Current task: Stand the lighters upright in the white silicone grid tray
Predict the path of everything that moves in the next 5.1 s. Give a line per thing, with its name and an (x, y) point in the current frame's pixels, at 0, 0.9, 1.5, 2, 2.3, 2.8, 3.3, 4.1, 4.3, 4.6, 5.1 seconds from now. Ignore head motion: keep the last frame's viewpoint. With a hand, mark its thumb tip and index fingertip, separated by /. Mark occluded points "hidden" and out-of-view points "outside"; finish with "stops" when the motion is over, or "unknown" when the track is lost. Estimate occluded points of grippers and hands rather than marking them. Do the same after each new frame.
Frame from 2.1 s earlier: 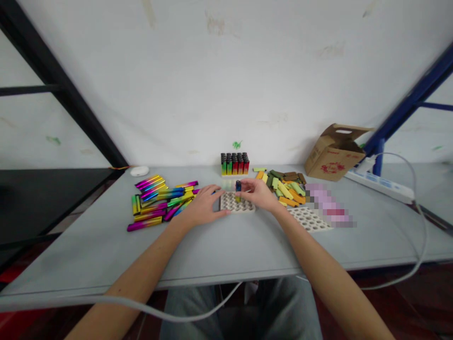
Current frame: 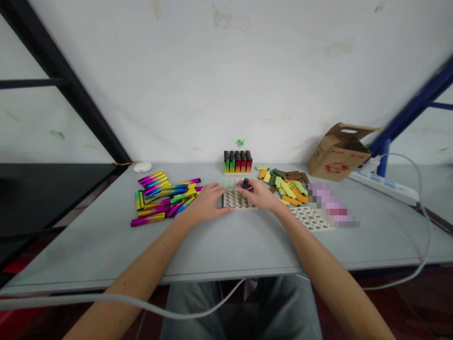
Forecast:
white silicone grid tray: (239, 199) (241, 200) (241, 200) (241, 200) (240, 200) (241, 200) (241, 200) (247, 206) stops
green and gold gradient lighter: hidden (179, 188) (188, 190) (213, 198) hidden hidden hidden hidden hidden hidden hidden
left hand: (232, 210)/(229, 193) (194, 189)/(190, 186) (202, 190)/(205, 190) (222, 203)/(222, 190) (230, 211)/(233, 199) (229, 210)/(227, 191) (230, 211)/(229, 199) (230, 212)/(234, 204) stops
right hand: (238, 190)/(237, 188) (244, 186)/(240, 179) (243, 187)/(239, 181) (239, 192)/(237, 187) (241, 191)/(237, 189) (242, 192)/(237, 188) (242, 187)/(238, 184) (239, 186)/(237, 185) (240, 186)/(238, 186) (239, 187)/(239, 188) (239, 190)/(236, 189)

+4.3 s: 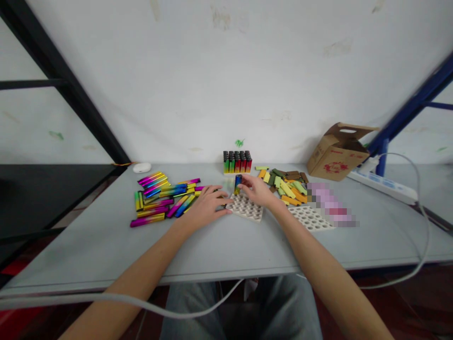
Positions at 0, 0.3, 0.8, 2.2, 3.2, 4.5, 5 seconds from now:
blue and gold gradient lighter: (238, 185) (237, 185) (237, 188) (237, 184) (241, 182) (237, 185) (245, 175)
right hand: (240, 186)/(238, 186) (239, 187)/(239, 188) (239, 190)/(236, 189) (240, 187)/(240, 188) (242, 183)/(241, 174) (236, 185)/(230, 177) (245, 176)/(251, 173)

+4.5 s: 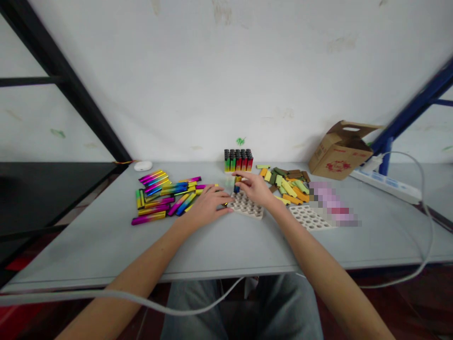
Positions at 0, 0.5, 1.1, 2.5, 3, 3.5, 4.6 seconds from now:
blue and gold gradient lighter: (237, 184) (246, 174) (258, 172) (268, 173) (278, 166) (255, 175) (266, 183)
white silicone grid tray: (248, 205) (244, 200) (241, 199) (241, 195) (241, 195) (241, 194) (256, 185)
white silicone grid tray: (312, 217) (312, 217) (312, 217) (312, 217) (301, 222) (243, 213) (233, 201)
green and gold gradient lighter: (222, 204) (222, 203) (221, 202) hidden (214, 193) (214, 193) hidden
left hand: (231, 210)/(235, 203) (231, 211)/(231, 202) (230, 209)/(228, 202) (239, 210)/(241, 202) (294, 248)/(294, 231) (228, 212)/(235, 206) (224, 185)/(227, 191)
right hand: (237, 184)/(230, 176) (246, 174)/(252, 171) (258, 172)/(255, 170) (256, 168)/(251, 172) (264, 163)/(262, 167) (247, 176)/(247, 182) (264, 184)/(265, 183)

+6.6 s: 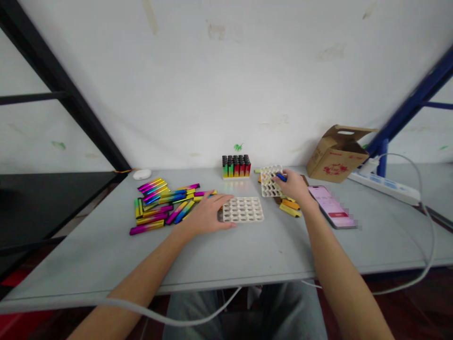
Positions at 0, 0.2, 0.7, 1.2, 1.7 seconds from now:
blue and gold gradient lighter: (281, 177) (288, 177) (278, 172) (250, 188) (252, 182)
left hand: (235, 226)/(234, 198) (239, 221)/(237, 197) (232, 219)/(228, 197) stops
right hand: (274, 179)/(279, 176) (281, 177)/(285, 178) (271, 174)/(269, 172) (252, 181)/(234, 182) (248, 177)/(247, 176)

